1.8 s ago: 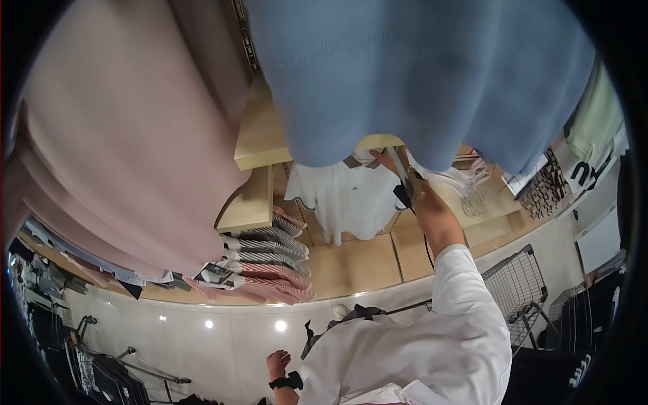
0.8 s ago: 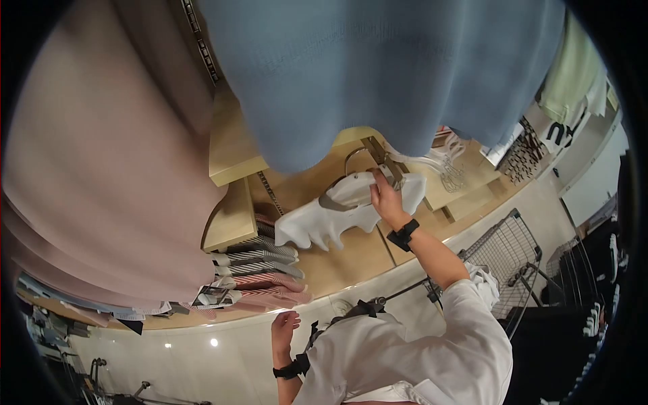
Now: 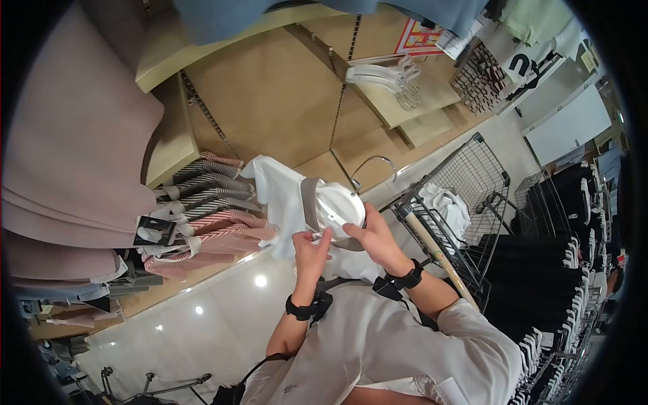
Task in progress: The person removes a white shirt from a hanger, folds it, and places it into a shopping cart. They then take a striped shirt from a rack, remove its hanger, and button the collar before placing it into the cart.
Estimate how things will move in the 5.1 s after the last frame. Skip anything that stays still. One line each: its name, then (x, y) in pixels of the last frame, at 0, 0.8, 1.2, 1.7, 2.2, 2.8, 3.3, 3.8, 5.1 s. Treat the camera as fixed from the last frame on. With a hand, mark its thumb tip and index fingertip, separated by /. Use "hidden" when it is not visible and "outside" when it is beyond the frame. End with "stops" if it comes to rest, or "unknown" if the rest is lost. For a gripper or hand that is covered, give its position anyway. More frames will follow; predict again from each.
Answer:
white polo shirt with brown collar: (299, 208) (364, 268) (374, 272) (376, 266) (374, 265) (376, 263) (378, 272) (380, 263) (339, 289)
white hanger: (344, 199) (379, 251) (396, 253) (406, 241) (395, 240) (403, 231) (396, 236) (406, 228) (394, 279)
left hand: (331, 229)/(317, 237) (389, 275)/(385, 277) (395, 277)/(397, 282) (391, 277)/(387, 274) (391, 275)/(387, 269) (382, 273)/(385, 278) (379, 267)/(380, 269) (387, 277)/(386, 280) (274, 299)/(265, 292)
right hand: (344, 225)/(348, 209) (385, 273)/(378, 265) (393, 267)/(384, 268) (397, 257)/(389, 261) (388, 260)/(383, 257) (392, 249)/(384, 247) (388, 261)/(383, 250) (392, 247)/(386, 243) (394, 286)/(383, 276)

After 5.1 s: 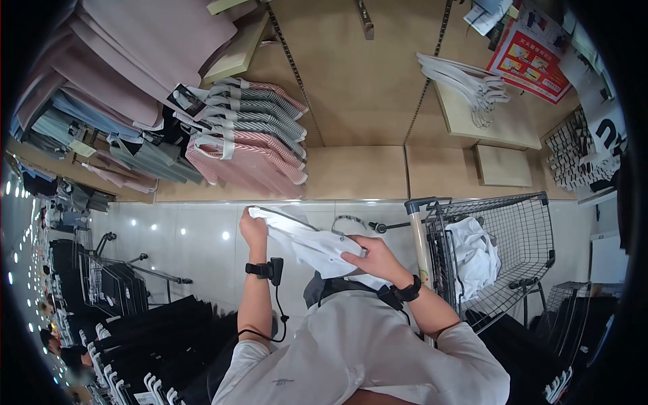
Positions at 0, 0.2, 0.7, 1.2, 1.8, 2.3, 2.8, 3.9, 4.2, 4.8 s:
white polo shirt with brown collar: (314, 245) (307, 244) (297, 233) (270, 204) (278, 199) (284, 188) (295, 188) (305, 197) (306, 195) (299, 188)
white hanger: (339, 239) (344, 237) (290, 139) (364, 196) (448, 146) (460, 137) hidden hidden hidden hidden
left hand: (254, 215)/(251, 205) (254, 220)/(258, 214) (252, 206)/(260, 199) (249, 176)/(256, 173) (255, 170)/(263, 167) (269, 159)/(276, 155) (284, 155)/(290, 154) (286, 174)/(291, 175) (288, 173)/(292, 174) (281, 161)/(288, 157)
right hand: (345, 257)/(343, 242) (350, 250)/(347, 236) (358, 175)/(354, 163) (455, 169)/(422, 172) (476, 173)/(468, 168) (496, 152)/(482, 137) (494, 83)/(489, 76) (468, 110)/(461, 108) (468, 120)/(462, 118) (408, 73)/(400, 75)

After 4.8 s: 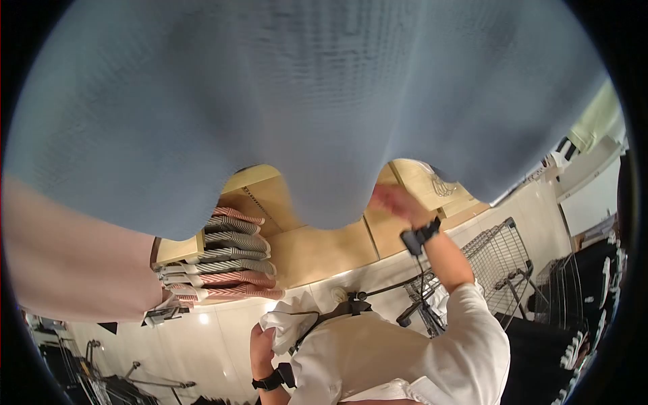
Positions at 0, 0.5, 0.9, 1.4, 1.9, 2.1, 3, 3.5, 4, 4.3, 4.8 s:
white polo shirt with brown collar: (289, 322) (288, 328) (320, 318) (320, 326) (500, 316) (495, 305) (448, 303) stops
wire shopping cart: (486, 268) (486, 268) (486, 268) (486, 268) (486, 268) (486, 268) (457, 382) (413, 375) (381, 389) (355, 401) outside
left hand: (273, 326)/(276, 316) (267, 336)/(272, 326) (298, 349)/(300, 319) (331, 361)/(333, 337) (347, 372)/(351, 358) (357, 381)/(361, 372) (309, 398)/(311, 392) (226, 397)/(228, 392) (203, 381)/(205, 376) (187, 352)/(189, 346) (179, 339)/(182, 335)
right hand: (375, 193)/(366, 195) (293, 329)/(292, 303) (325, 334)/(316, 314) (351, 372)/(351, 342) (538, 323)/(540, 314) (523, 308)/(527, 301) (430, 377)/(436, 360) (424, 361)/(431, 361) (402, 371)/(409, 372) (376, 381)/(382, 382) (312, 393)/(317, 395)

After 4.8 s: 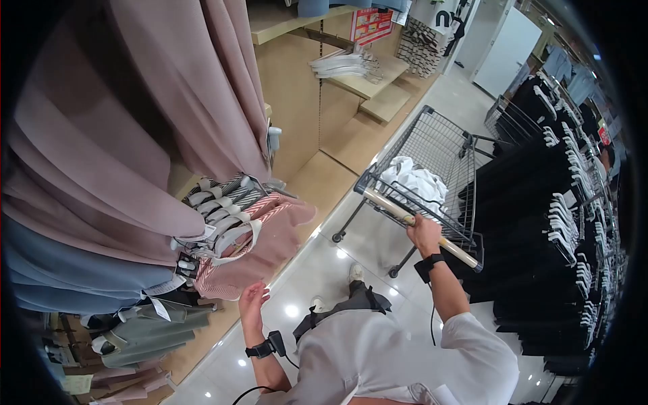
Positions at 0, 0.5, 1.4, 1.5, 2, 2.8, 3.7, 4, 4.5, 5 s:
wire shopping cart: (425, 172) (414, 176) (399, 171) (399, 171) (395, 170) (395, 167) (396, 174) stops
red striped polo shirt on hanger: (258, 253) (258, 253) (258, 253) (258, 253) (258, 246) (260, 267) (310, 280) (321, 275) (344, 292) (355, 295)
left hand: (261, 288)/(261, 283) (239, 283)/(234, 278) (216, 274)/(191, 273) (217, 270)/(191, 270) (226, 258)/(207, 254) (241, 273)/(232, 273) (302, 311)/(283, 302) (350, 311)/(336, 305) (386, 321)/(381, 323) (400, 322)/(395, 325)
right hand: (412, 223)/(417, 223) (392, 241)/(397, 239) (372, 225)/(378, 224) (372, 226)/(378, 225) (372, 223)/(378, 225) (370, 221)/(378, 221) (345, 294)/(343, 281) (364, 299)/(360, 289) (392, 310)/(388, 297) (401, 313)/(400, 306)

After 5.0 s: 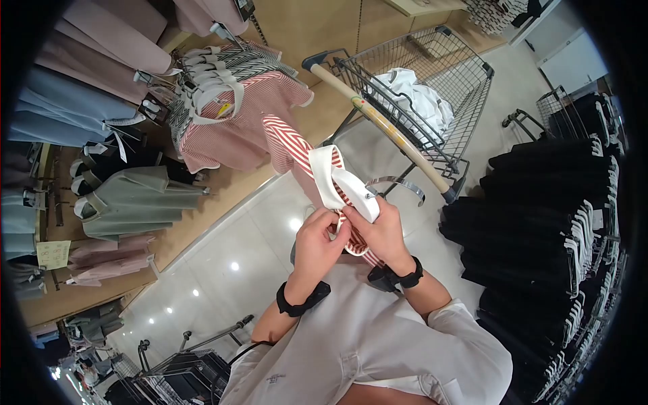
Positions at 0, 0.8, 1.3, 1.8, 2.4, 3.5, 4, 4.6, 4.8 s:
red striped polo shirt on hanger: (324, 190) (343, 193) (351, 190) (348, 200) (349, 200) (352, 195) (360, 193) (360, 187) (360, 185)
left hand: (345, 223)/(337, 225) (351, 222)/(344, 217) (347, 220)/(349, 216) (356, 225)/(356, 226) (360, 223)/(360, 222) (358, 212)/(359, 209) (360, 201)/(362, 198) stops
right hand: (347, 209)/(351, 201) (370, 203)/(364, 195) (371, 207)/(377, 188) (386, 181)/(377, 182) (382, 187)/(373, 186) (368, 215)/(365, 208) (373, 209)/(369, 198) (378, 204)/(374, 192) (376, 201)/(376, 196)

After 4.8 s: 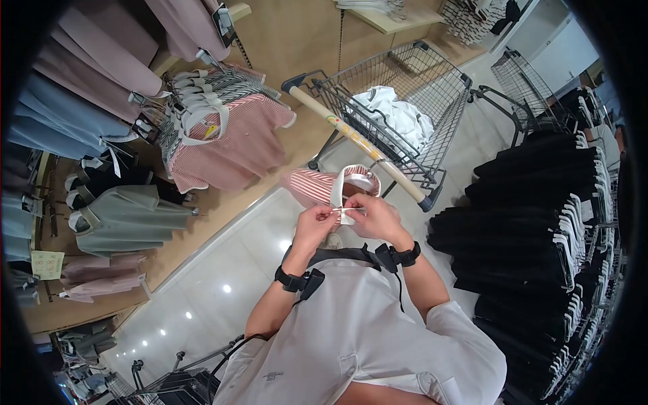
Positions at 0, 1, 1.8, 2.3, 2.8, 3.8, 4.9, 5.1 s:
red striped polo shirt on hanger: (336, 197) (343, 199) (344, 196) (350, 201) (343, 201) (352, 198) stops
right hand: (350, 212)/(350, 207) (347, 220)/(345, 214) (362, 214)/(365, 208) (362, 212)/(363, 198) (353, 210)/(352, 203) stops

